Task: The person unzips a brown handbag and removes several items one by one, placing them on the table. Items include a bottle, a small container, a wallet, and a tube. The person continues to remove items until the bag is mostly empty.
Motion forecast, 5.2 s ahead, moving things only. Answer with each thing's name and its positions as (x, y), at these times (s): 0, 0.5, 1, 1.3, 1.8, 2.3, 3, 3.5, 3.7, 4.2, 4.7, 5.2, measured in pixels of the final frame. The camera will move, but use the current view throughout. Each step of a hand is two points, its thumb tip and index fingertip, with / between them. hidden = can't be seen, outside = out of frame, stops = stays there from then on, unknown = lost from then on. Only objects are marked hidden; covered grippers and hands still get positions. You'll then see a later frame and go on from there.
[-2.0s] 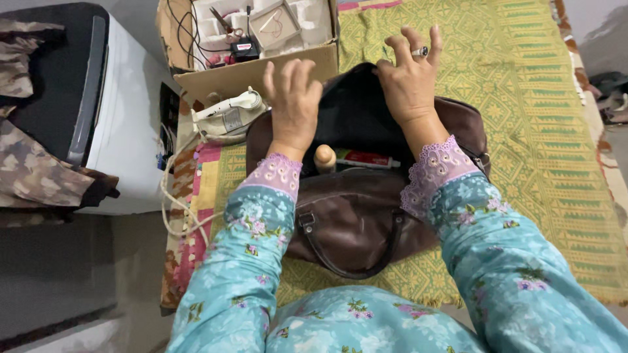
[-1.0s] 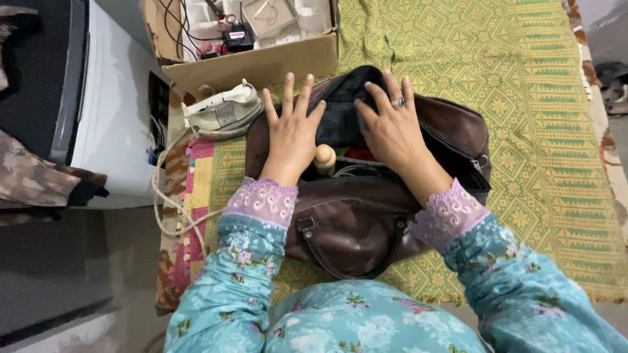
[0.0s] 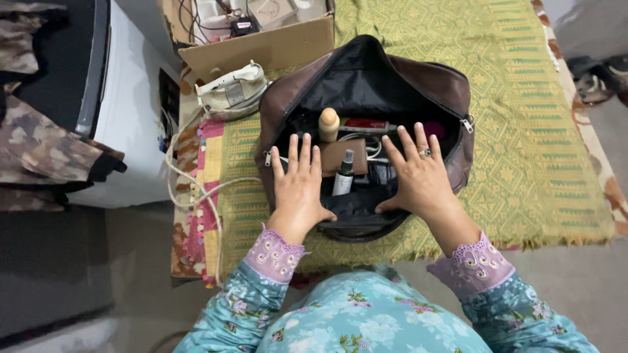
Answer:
peach lotion bottle: (329, 126) (329, 126) (329, 126) (325, 122) (335, 113) (426, 117) outside outside outside outside outside outside
left hand: (331, 221)/(314, 145) (339, 228)/(313, 168) (314, 153)/(306, 119) (314, 129)/(309, 123) (321, 124)/(322, 115) (394, 132)/(408, 111) (612, 189)/outside outside outside outside outside outside
right hand: (382, 213)/(385, 137) (383, 218)/(393, 155) (342, 156)/(356, 120) (327, 141)/(340, 117) (333, 130)/(347, 110) (411, 127)/(438, 116) outside outside outside outside outside outside

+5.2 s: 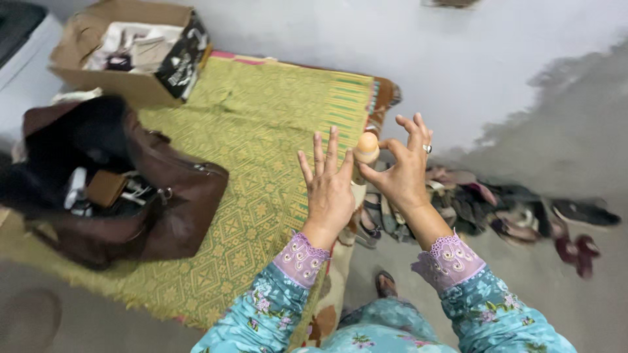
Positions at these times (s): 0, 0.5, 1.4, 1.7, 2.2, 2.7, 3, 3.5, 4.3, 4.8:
peach lotion bottle: (366, 150) (325, 122) (300, 85) (291, 77) (293, 77) (285, 59) stops
left hand: (345, 178)/(352, 149) (311, 149)/(314, 120) (283, 87)/(284, 65) (276, 77)/(277, 56) (276, 76)/(275, 52) (277, 78)/(269, 53) (269, 81)/(257, 51) (236, 133)/(218, 106) (156, 265)/(125, 243) (106, 273)/(79, 247)
right hand: (362, 164)/(378, 149) (325, 128)/(337, 111) (296, 73)/(303, 58) (289, 64)/(293, 48) (287, 65)/(292, 47) (285, 66)/(292, 27) (274, 80)/(271, 41) (247, 134)/(226, 105) (168, 254)/(137, 235) (119, 261)/(87, 242)

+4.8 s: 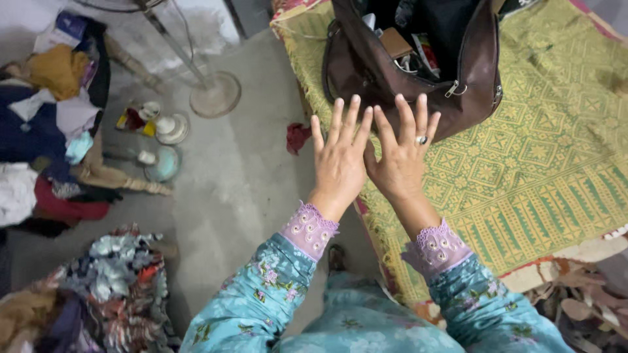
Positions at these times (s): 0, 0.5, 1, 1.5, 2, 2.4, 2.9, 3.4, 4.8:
dark spray bottle with white label: hidden hidden hidden hidden hidden hidden hidden outside (503, 187)
left hand: (357, 146)/(368, 109) (328, 82)/(342, 42) (327, 34)/outside (338, 0)/outside (333, 19)/(340, 6) (326, 34)/(332, 27) (331, 45)/(336, 34) (341, 13)/outside (488, 203)/(508, 182)
right hand: (369, 145)/(376, 110) (350, 83)/(357, 48) (366, 36)/(376, 6) (354, 5)/outside (345, 34)/(352, 13) (348, 43)/(351, 28) (347, 39)/(354, 31) outside (474, 202)/(508, 191)

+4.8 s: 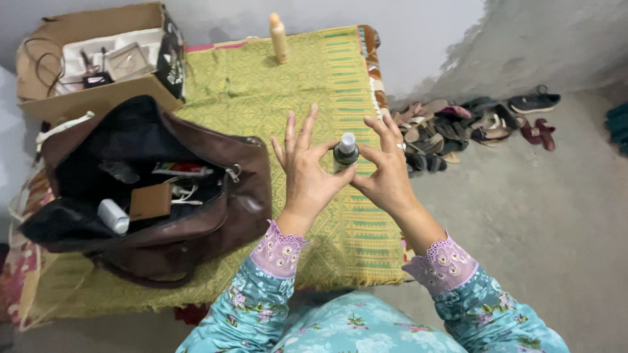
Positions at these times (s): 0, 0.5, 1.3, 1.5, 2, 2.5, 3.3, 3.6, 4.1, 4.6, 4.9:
dark spray bottle with white label: (345, 152) (423, 127) (507, 113) (487, 107) (443, 84) (396, 56) (338, 22) (326, 25) (323, 24) (324, 28) (322, 40)
left hand: (354, 168)/(343, 148) (427, 147)/(419, 128) (517, 127)/(511, 105) (497, 121)/(490, 102) (456, 94)/(444, 78) (411, 61)/(397, 52) (349, 23)/(334, 14) (337, 22)/(324, 13) (331, 15)/(320, 1) (329, 18)/(321, 6) (318, 30)/(312, 9)
right hand: (347, 173)/(349, 149) (414, 150)/(425, 126) (502, 131)/(511, 108) (487, 127)/(491, 104) (446, 103)/(446, 81) (401, 74)/(398, 55) (347, 33)/(338, 16) (333, 39)/(323, 23) (328, 44)/(318, 26) (329, 48)/(320, 34) (330, 50)/(322, 35)

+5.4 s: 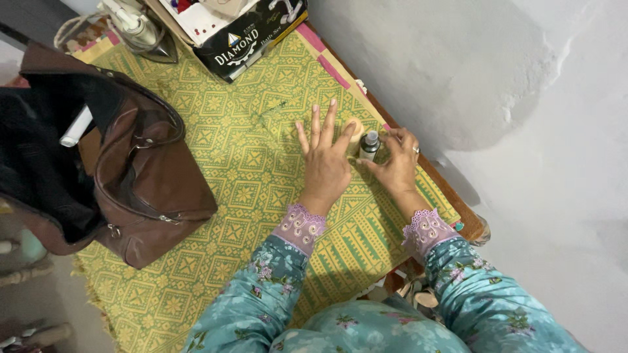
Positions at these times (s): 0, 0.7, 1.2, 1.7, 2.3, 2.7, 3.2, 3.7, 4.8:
left hand: (341, 154)/(355, 123) (297, 194)/(297, 155) (192, 288)/(177, 255) (119, 346)/(87, 317) outside outside outside outside (31, 125)/(46, 113)
right hand: (362, 164)/(381, 140) (325, 193)/(336, 160) (220, 274)/(210, 243) (151, 322)/(122, 296) outside outside outside outside (31, 134)/(28, 117)

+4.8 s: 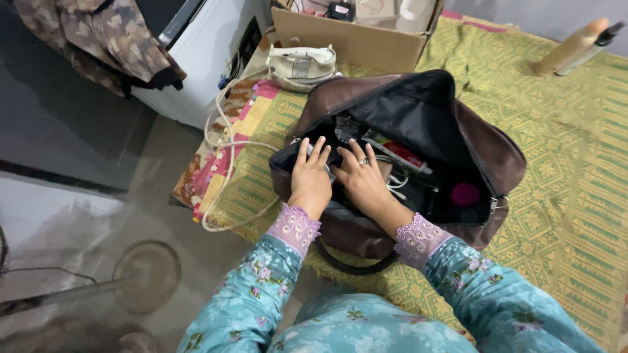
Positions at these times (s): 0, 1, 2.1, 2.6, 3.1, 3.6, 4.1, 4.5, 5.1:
flat white bottle: (309, 150) (354, 163) (617, 286) outside outside outside outside outside outside
left hand: (329, 178)/(324, 163) (344, 156)/(340, 145) outside outside outside outside outside outside outside
right hand: (344, 184)/(332, 169) (362, 181)/(362, 155) outside outside outside outside outside outside outside

